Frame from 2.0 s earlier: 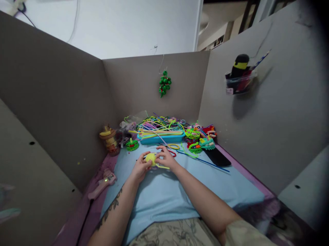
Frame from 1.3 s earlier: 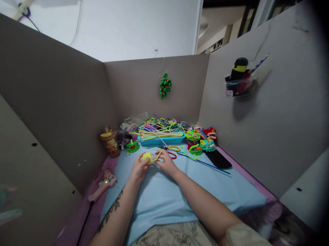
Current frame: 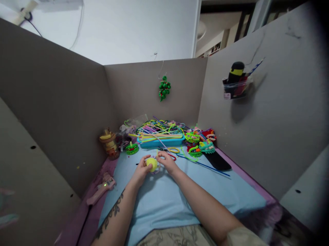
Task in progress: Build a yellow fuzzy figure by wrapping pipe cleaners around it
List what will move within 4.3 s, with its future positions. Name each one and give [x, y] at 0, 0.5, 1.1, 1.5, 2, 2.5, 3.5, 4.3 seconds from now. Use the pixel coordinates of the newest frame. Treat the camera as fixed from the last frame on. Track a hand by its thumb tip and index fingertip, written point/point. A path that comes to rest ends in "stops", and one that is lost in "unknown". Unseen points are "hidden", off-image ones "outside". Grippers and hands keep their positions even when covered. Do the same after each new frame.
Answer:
yellow fuzzy pipe cleaner figure: [152, 165] [153, 166] [155, 163] [155, 156] [151, 159] [151, 160] stops

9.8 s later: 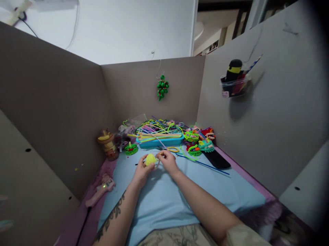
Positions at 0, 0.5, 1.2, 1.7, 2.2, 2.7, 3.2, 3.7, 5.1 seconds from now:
yellow fuzzy pipe cleaner figure: [151, 161] [151, 161] [152, 163] [154, 162] [152, 157] [156, 156] [151, 158] [147, 157] [152, 159]
left hand: [155, 163]/[149, 155] [152, 162]/[148, 154] [151, 162]/[149, 156] [151, 161]/[147, 156] [154, 162]/[147, 154] [155, 162]/[149, 156] [152, 160]/[145, 154] [148, 158]/[141, 155] [153, 161]/[145, 153]
right hand: [158, 155]/[157, 156] [154, 161]/[157, 163] [156, 158]/[158, 160] [157, 157]/[159, 161] [157, 156]/[156, 158] [160, 154]/[160, 157] [157, 156]/[157, 157] [154, 163]/[148, 157] [156, 161]/[156, 164]

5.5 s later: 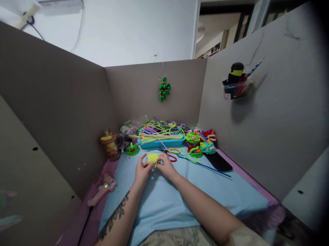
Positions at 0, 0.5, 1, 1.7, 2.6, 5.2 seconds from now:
yellow fuzzy pipe cleaner figure: [153, 159] [154, 159] [154, 159] [152, 158] [154, 161] [159, 167]
right hand: [156, 165]/[157, 164] [156, 161]/[159, 163] [157, 160]/[158, 162] [156, 161]/[158, 161] [158, 157]/[159, 161] [163, 155]/[165, 156]

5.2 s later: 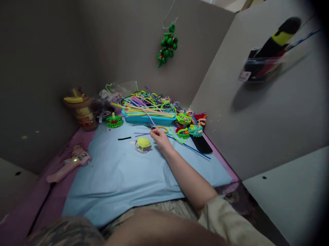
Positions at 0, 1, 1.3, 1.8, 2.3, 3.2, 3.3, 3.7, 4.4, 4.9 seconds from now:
yellow fuzzy pipe cleaner figure: [143, 144] [143, 144] [143, 144] [143, 144] [143, 144] [143, 144] [144, 144] [141, 137] [143, 138] [143, 136]
long yellow pipe cleaner: hidden hidden hidden [139, 110] [139, 105] [172, 138] [182, 143] [179, 141] [175, 149] [175, 149]
right hand: [150, 133]/[151, 134] [142, 115]/[140, 115] [138, 116]/[136, 116] [139, 117]/[139, 115] [143, 117]/[141, 115] [154, 133]/[148, 132] [159, 131]/[156, 131] [159, 135]/[153, 132] [153, 138]/[151, 141] [157, 137]/[151, 134]

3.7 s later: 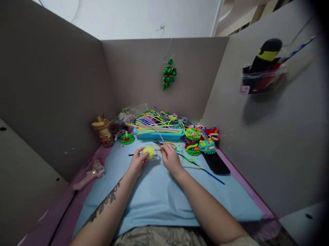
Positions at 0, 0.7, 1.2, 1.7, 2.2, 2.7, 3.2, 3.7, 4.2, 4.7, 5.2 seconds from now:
long yellow pipe cleaner: [184, 158] [180, 167] [181, 167] [182, 167] [181, 167] [181, 167] [181, 167] [180, 167] [183, 170] [184, 171] [186, 173]
left hand: [150, 152]/[146, 149] [154, 160]/[150, 148] [151, 157]/[147, 149] [152, 158]/[148, 150] [149, 156]/[149, 152] [151, 157]/[152, 156] [154, 161]/[159, 157] [152, 157]/[154, 157] [152, 159]/[153, 157] [154, 161]/[155, 159] [153, 163]/[152, 151]
right hand: [164, 151]/[159, 148] [158, 154]/[156, 157] [162, 153]/[156, 150] [156, 155]/[154, 156] [158, 155]/[156, 157] [157, 156]/[154, 158] [159, 156]/[156, 158] [156, 157]/[153, 159] [155, 158]/[153, 159] [155, 159]/[155, 164] [157, 159]/[155, 157]

